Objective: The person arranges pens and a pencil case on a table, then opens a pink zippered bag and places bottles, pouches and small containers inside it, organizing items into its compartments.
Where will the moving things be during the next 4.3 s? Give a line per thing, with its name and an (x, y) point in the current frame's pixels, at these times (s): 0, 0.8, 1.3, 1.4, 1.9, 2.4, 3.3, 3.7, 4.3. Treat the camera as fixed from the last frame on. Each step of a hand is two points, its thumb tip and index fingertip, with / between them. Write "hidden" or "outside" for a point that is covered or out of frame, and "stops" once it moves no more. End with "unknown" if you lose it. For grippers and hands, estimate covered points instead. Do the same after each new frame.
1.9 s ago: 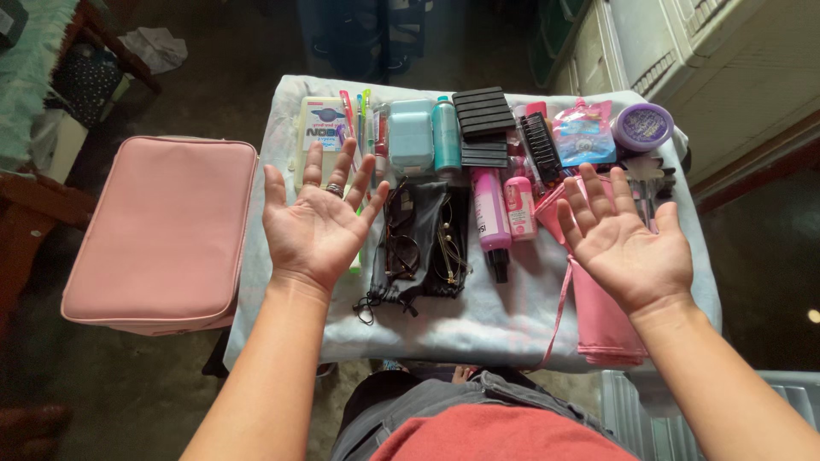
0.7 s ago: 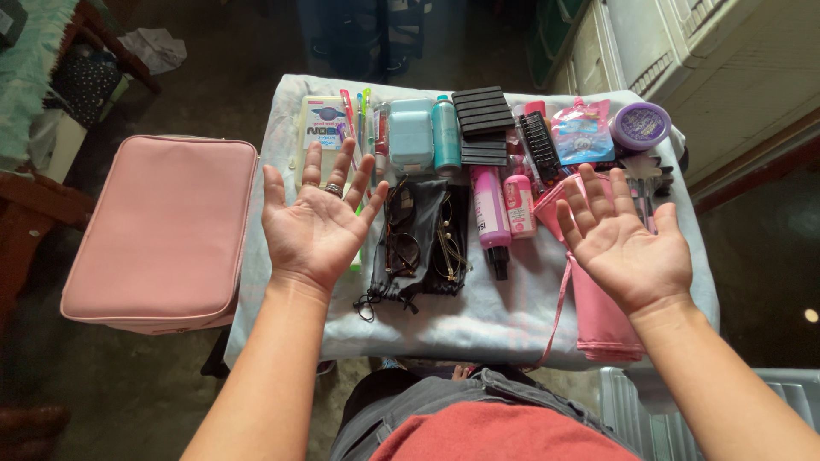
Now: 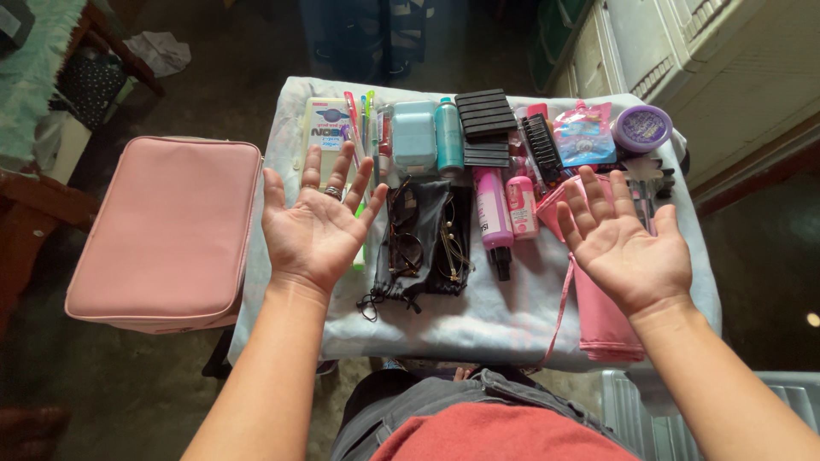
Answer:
translucent plastic pen case: (327, 137) (327, 137) (331, 142) (331, 140) (318, 147) (311, 133) (439, 186) (436, 194) (452, 199)
left hand: (266, 166)/(316, 139) (330, 196)/(296, 179) (344, 200)/(292, 195) (339, 196)/(288, 193) (313, 194)/(290, 194) (293, 175)/(277, 177) (420, 153)/(365, 110) (469, 221)/(402, 181) (432, 179)/(442, 185)
right hand: (672, 203)/(612, 164) (536, 209)/(510, 206) (537, 215)/(512, 212) (537, 214)/(513, 211) (537, 215)/(513, 211) (545, 221)/(520, 216) (493, 219)/(474, 217) (494, 221)/(471, 226) (513, 231)/(489, 231)

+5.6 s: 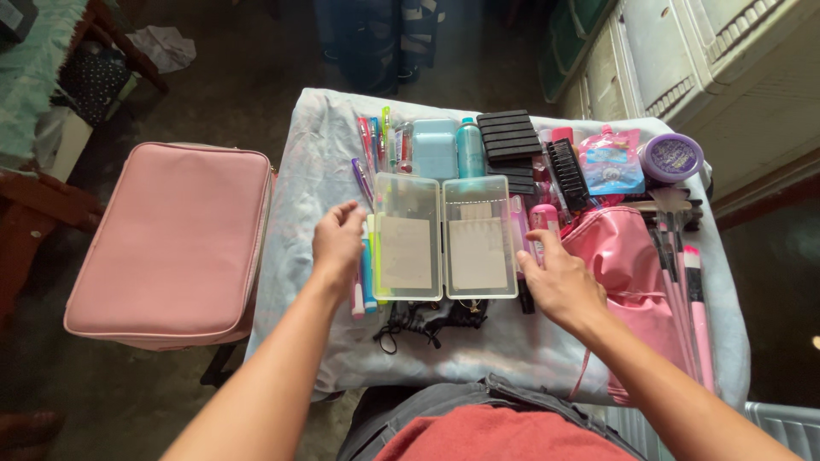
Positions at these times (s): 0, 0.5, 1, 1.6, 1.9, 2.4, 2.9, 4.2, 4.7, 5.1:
purple gel pen: (364, 184) (359, 173) (330, 183) (327, 122) (431, 183) (470, 239) (450, 276) (455, 239) (457, 253) (456, 255)
left hand: (361, 210)/(357, 204) (375, 186)/(375, 199) (357, 181)/(339, 203) (347, 154)/(353, 142) (447, 196)/(453, 198) (472, 233)/(457, 209) (451, 251)/(448, 226) (454, 250)/(445, 210) (453, 237)/(438, 199) (360, 181)/(362, 175)
right hand: (521, 254)/(534, 233) (532, 246)/(534, 233) (532, 242)/(529, 233) (530, 237)/(519, 229) (519, 215)/(490, 222) (491, 259)/(480, 249) (526, 259)/(538, 229) (487, 240)/(477, 201) (490, 250)/(479, 207) (498, 256)/(488, 209)

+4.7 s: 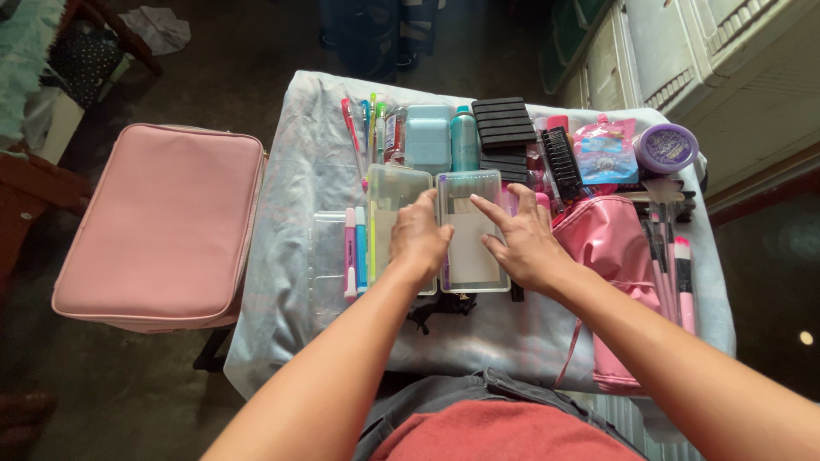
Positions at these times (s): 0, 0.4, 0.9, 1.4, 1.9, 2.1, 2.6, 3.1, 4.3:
yellow gel pen: (372, 136) (372, 136) (368, 139) (356, 145) (447, 175) (467, 187) (456, 229) (454, 232) (445, 235)
left hand: (448, 227)/(433, 188) (356, 168)/(358, 163) (371, 157)/(354, 176) (344, 180)/(338, 162) (406, 139)/(421, 147) (445, 158)/(431, 141) (468, 234)/(449, 211) (460, 241)/(453, 185) (361, 154)/(353, 175)
right hand: (484, 240)/(474, 197) (492, 247)/(482, 199) (493, 242)/(488, 197) (496, 239)/(492, 196) (484, 215)/(490, 170) (482, 233)/(482, 207) (505, 240)/(499, 222) (516, 246)/(514, 222) (504, 256)/(501, 236)

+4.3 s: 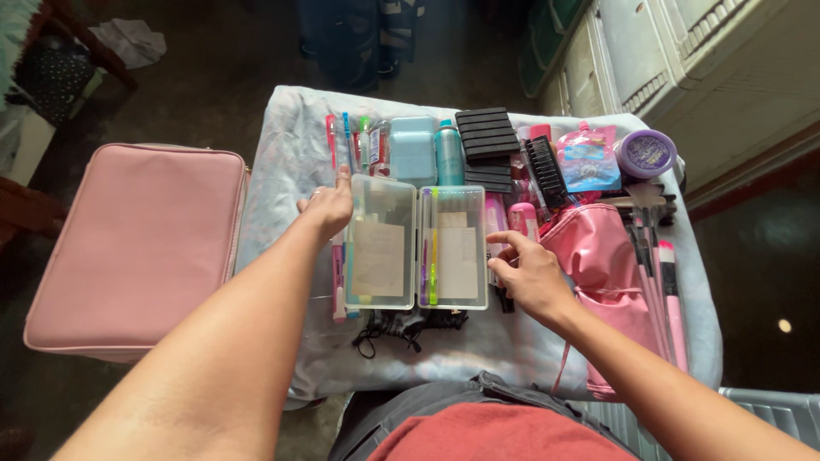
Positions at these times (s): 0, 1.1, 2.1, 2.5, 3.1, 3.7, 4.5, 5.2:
pink gel pen: (334, 154) (442, 188) (445, 250) stops
blue gel pen: (350, 147) (350, 147) (350, 147) (350, 147) (350, 147) (350, 147) (349, 147) (373, 160)
left hand: (346, 164)/(338, 185) (413, 140)/(393, 122) (447, 228)/(437, 213) (440, 228)/(437, 197) (416, 184)/(415, 167) (353, 160)/(346, 180) (351, 160)/(339, 181) (360, 159)/(342, 137)
right hand: (493, 262)/(489, 242) (471, 226)/(462, 212) (486, 251)/(476, 241) (490, 253)/(482, 244) (493, 253)/(483, 246) (499, 257)/(490, 248) (504, 255)/(494, 248) (493, 234)/(501, 197)

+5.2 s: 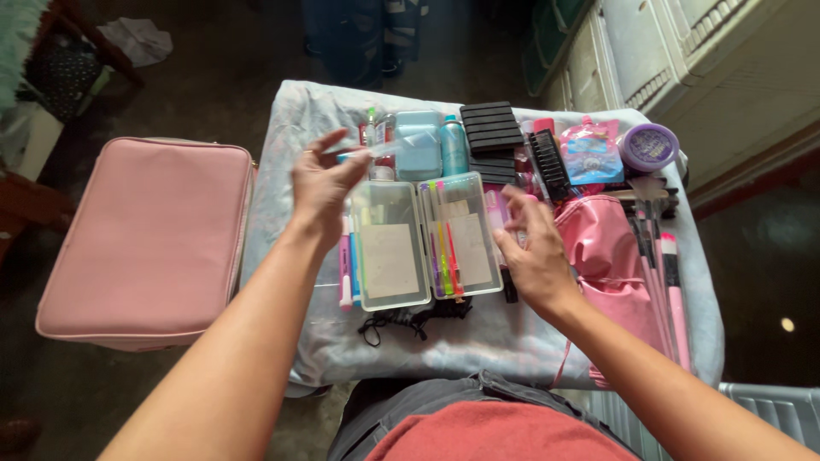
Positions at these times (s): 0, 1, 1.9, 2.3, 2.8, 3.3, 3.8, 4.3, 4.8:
blue gel pen: (381, 149) (448, 235) stops
green gel pen: (372, 131) (372, 131) (372, 131) (372, 131) (372, 131) (372, 131) (353, 143) stops
black gel pen: hidden hidden hidden hidden hidden hidden hidden (353, 210) (339, 193)
left hand: (365, 154)/(347, 132) (458, 236)/(439, 207) (464, 255)/(448, 198) (460, 253)/(449, 197) (443, 225)/(438, 186) (385, 156)/(365, 169) (354, 158)/(337, 173) (354, 177)/(339, 163) (367, 197)/(340, 183)
right hand: (496, 229)/(504, 192) (498, 249)/(491, 242) (496, 271)/(487, 255) (496, 271)/(503, 254) (494, 265)/(498, 252) (504, 247)/(505, 230) (505, 247)/(505, 230) (509, 247)/(506, 232) (510, 232)/(499, 224)

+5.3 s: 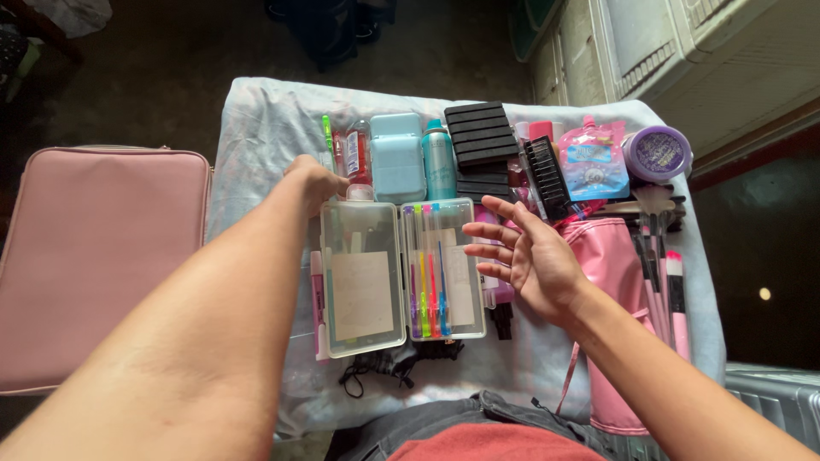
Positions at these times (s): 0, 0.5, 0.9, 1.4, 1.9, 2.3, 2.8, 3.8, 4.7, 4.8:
translucent plastic pen case: (402, 274) (402, 274) (402, 274) (402, 274) (402, 274) (402, 274) (408, 241) (405, 225) stops
green gel pen: (329, 146) (219, 89) (418, 161) (463, 248) (380, 164) (318, 208) (326, 195) (460, 227) stops
red gel pen: (340, 156) (245, 100) (429, 182) (470, 257) (480, 222) (453, 223) stops
black gel pen: (298, 165) (277, 143) (405, 224) (426, 284) (347, 243) (295, 216) (309, 208) (350, 202) (319, 204) (318, 203)
left hand: (351, 186)/(334, 187) (270, 120)/(272, 121) (417, 179)/(425, 190) (467, 241)/(475, 246) (395, 188)/(394, 195) (330, 217)/(314, 218) (344, 209)/(339, 207) (381, 192)/(380, 197) (343, 215)/(335, 213) (343, 214)/(336, 212)
right hand: (520, 203)/(485, 200) (506, 201)/(480, 199) (466, 219)/(465, 159) (480, 242)/(459, 209) (477, 240)/(471, 220) (460, 232)/(456, 199) (452, 239)/(461, 198) (480, 242)/(480, 229) (461, 245)/(463, 202) (464, 245)/(468, 202)

